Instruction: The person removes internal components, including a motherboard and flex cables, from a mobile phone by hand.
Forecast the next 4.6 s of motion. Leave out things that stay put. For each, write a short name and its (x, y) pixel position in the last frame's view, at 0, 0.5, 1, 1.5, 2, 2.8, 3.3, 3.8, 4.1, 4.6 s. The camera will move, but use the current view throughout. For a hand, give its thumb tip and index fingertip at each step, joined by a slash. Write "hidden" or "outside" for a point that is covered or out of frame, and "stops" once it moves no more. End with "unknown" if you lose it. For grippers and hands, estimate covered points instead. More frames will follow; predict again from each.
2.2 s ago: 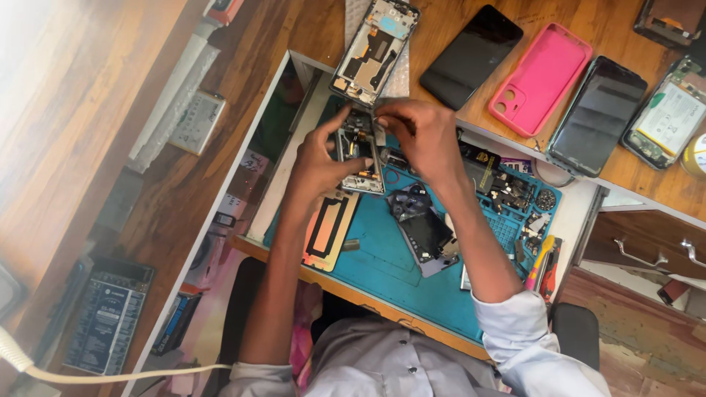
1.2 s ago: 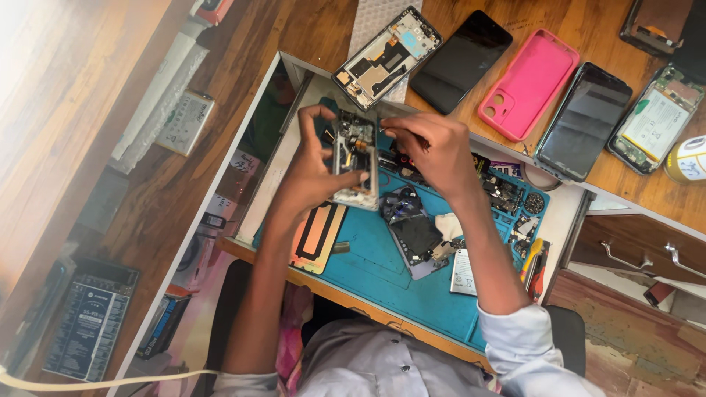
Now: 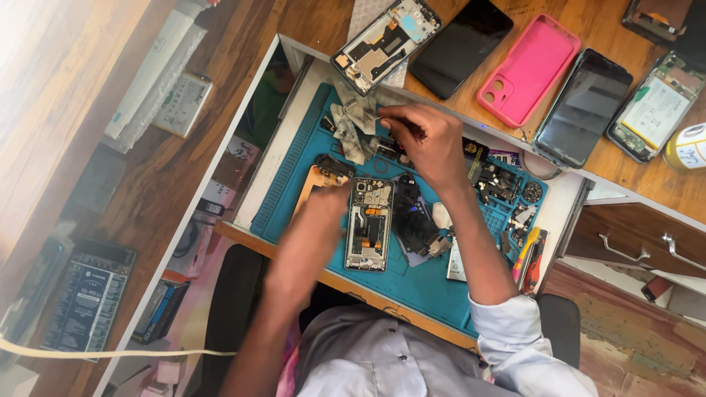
opened phone chassis with cameras and orange flex cables: (368, 224) (368, 224) (368, 224) (368, 224) (366, 228) (383, 218) (392, 218) (391, 221) (400, 205) (410, 198)
phone frame with light blue patch: (386, 43) (391, 40) (388, 39) (388, 85) stops
small circuit board: (378, 118) (380, 115) (377, 135) (404, 251) (371, 278) (400, 272) (406, 275) (404, 276) (419, 262) (418, 260)
left hand: (331, 210)/(341, 190) (374, 111)/(373, 110) (365, 93)/(378, 90) (349, 206)/(357, 184) (373, 202)/(362, 180) (387, 173)/(392, 162) (392, 165)/(400, 152) (394, 168)/(383, 131) (366, 161)/(381, 138) (391, 200)/(412, 153)
right hand: (383, 123)/(382, 110) (390, 120)/(385, 113) (387, 137)/(383, 127) (412, 262)/(409, 245) (377, 287)/(375, 275) (407, 283)/(408, 265) (415, 285)/(415, 268) (414, 285)/(416, 269) (424, 275)/(430, 259) (425, 275)/(430, 257)

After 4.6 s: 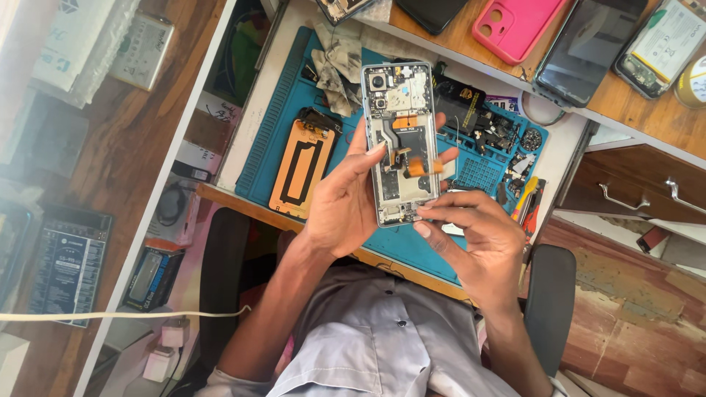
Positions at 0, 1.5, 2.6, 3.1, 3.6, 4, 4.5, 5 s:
opened phone chassis with cameras and orange flex cables: (402, 143) (399, 141) (395, 141) (401, 147) (398, 142) (401, 142) (411, 137) (423, 125)
left hand: (379, 146)/(403, 95) (387, 152)/(395, 98) (389, 151)/(390, 98) (391, 147)/(400, 105) (390, 141)/(396, 99) (394, 141)/(393, 96) (413, 145)/(386, 83) (436, 164)/(386, 79)
right hand: (421, 230)/(426, 211) (417, 221)/(422, 202) (416, 214)/(420, 196) (422, 219)/(406, 198) (428, 209)/(414, 191) (427, 214)/(415, 197) (436, 214)/(433, 188) (433, 219)/(472, 138)

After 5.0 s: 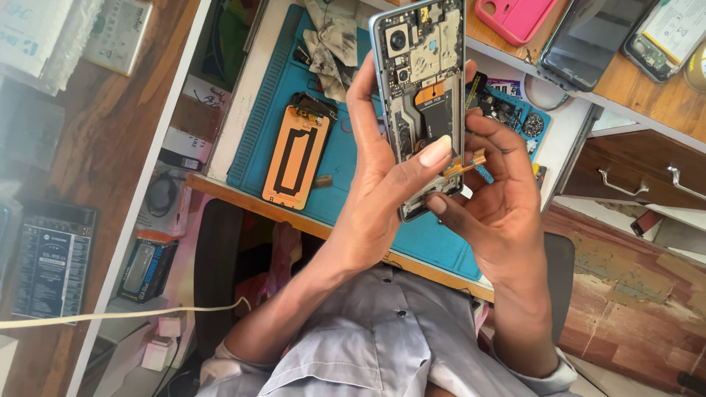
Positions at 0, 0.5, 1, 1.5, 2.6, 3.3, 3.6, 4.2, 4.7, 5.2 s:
opened phone chassis with cameras and orange flex cables: (422, 108) (380, 114) (365, 179) (347, 274) (405, 301) (378, 284) (354, 285) (390, 294) (387, 299) (396, 296)
small circuit board: hidden hidden hidden hidden hidden (450, 223) (483, 227) (436, 244) (417, 242) (421, 237)
left hand: (437, 151)/(383, 58) (366, 208)/(349, 47) (355, 318)/(440, 112) outside/(396, 174) (414, 368)/(399, 277) (327, 289)/(336, 245) (260, 349)/(255, 307) (409, 307)/(391, 310) (415, 300)/(405, 315) (446, 315)/(425, 329)
right hand: (432, 208)/(474, 122) (448, 224)/(508, 164) (438, 232)/(466, 224) (449, 238)/(464, 229) (441, 241)/(471, 232) (454, 236)/(473, 229) (478, 239)/(495, 236) (434, 257)/(461, 244) (422, 257)/(441, 238) (429, 254)/(440, 219)

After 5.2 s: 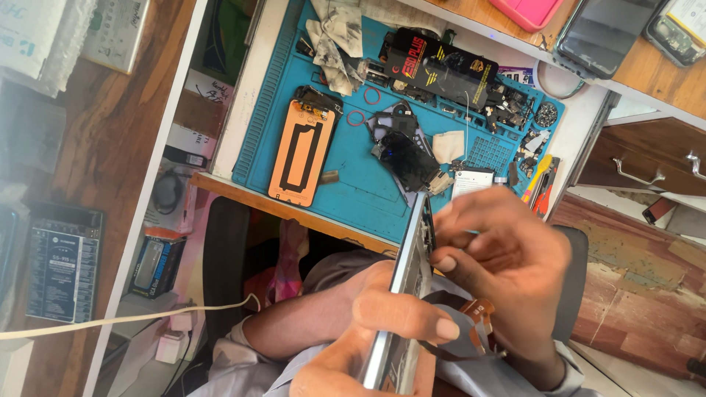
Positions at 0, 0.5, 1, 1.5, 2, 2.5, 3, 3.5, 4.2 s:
opened phone chassis with cameras and orange flex cables: (403, 298) (399, 296) (332, 224) (367, 129) (360, 127) (367, 131) (373, 213) (366, 133) (377, 128)
small circuit board: (429, 237) (432, 223) (447, 198) (483, 178) (484, 171) (483, 167) (486, 188) (484, 171) (485, 170)
left hand: (455, 316)/(433, 332) (405, 359)/(379, 366) (217, 324)/(200, 245) (384, 270)/(281, 140) (440, 209)/(325, 153) (449, 206)/(430, 178) (446, 244)/(405, 154) (438, 222)/(414, 174) (449, 203)/(408, 158)
right hand: (438, 255)/(448, 217) (445, 244)/(424, 228) (462, 217)/(441, 209) (488, 203)/(470, 178) (487, 200)/(468, 181) (486, 194)/(468, 178) (484, 210)/(481, 180) (494, 203)/(478, 172) (478, 194)/(474, 169)

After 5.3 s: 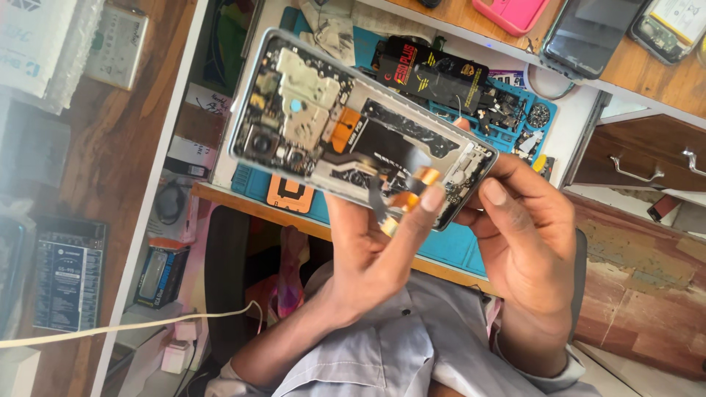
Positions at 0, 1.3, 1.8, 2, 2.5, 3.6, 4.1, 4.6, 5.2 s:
opened phone chassis with cameras and orange flex cables: (359, 130) (362, 122) (382, 116) (391, 119) (389, 120) (384, 127) (385, 128) (386, 131) (384, 138)
small circuit board: (470, 168) (401, 183) (417, 184) (420, 190) (421, 190) (408, 198) stops
thin white antenna cable: hidden (460, 129) (468, 115) (439, 121) (429, 124) (420, 129) (417, 130) (418, 129) (434, 139)
left hand: (428, 205)/(393, 154) (389, 155)/(378, 103) (409, 158)/(393, 98) (418, 163)/(402, 102) (414, 160)/(398, 101) (408, 162)/(397, 110) (408, 164)/(399, 114) (408, 170)/(397, 118) (405, 170)/(398, 123)
right hand: (493, 190)/(468, 159) (455, 172)/(465, 166) (466, 190)/(467, 178) (444, 195)/(447, 182) (443, 185)/(443, 179) (429, 197)/(425, 178) (444, 193)/(424, 176) (446, 182)/(428, 169) (435, 192)/(431, 178)

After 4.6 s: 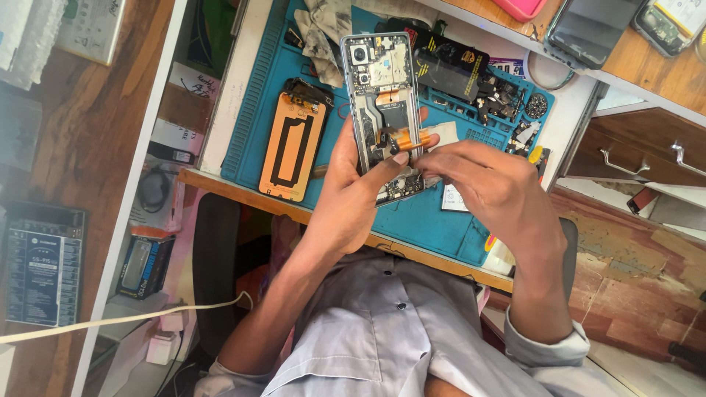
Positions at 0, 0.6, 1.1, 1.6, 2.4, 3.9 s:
opened phone chassis with cameras and orange flex cables: (383, 117) (381, 124) (376, 120) (371, 121) (366, 118) (377, 119)
small circuit board: (408, 186) (407, 191) (399, 188) (393, 187) (388, 185) (395, 189)
thin white antenna cable: (417, 116) (433, 126) (456, 120) (437, 115) (430, 125) (423, 145)
left hand: (406, 158)/(395, 103) (402, 158)/(396, 109) (397, 153)/(390, 103) (394, 154)/(386, 104) (389, 152)/(381, 103) (400, 153)/(392, 104)
right hand: (444, 172)/(426, 158) (433, 181)/(429, 168) (420, 188)/(417, 168) (411, 183)/(413, 168) (407, 183)/(406, 166) (411, 186)/(411, 175)

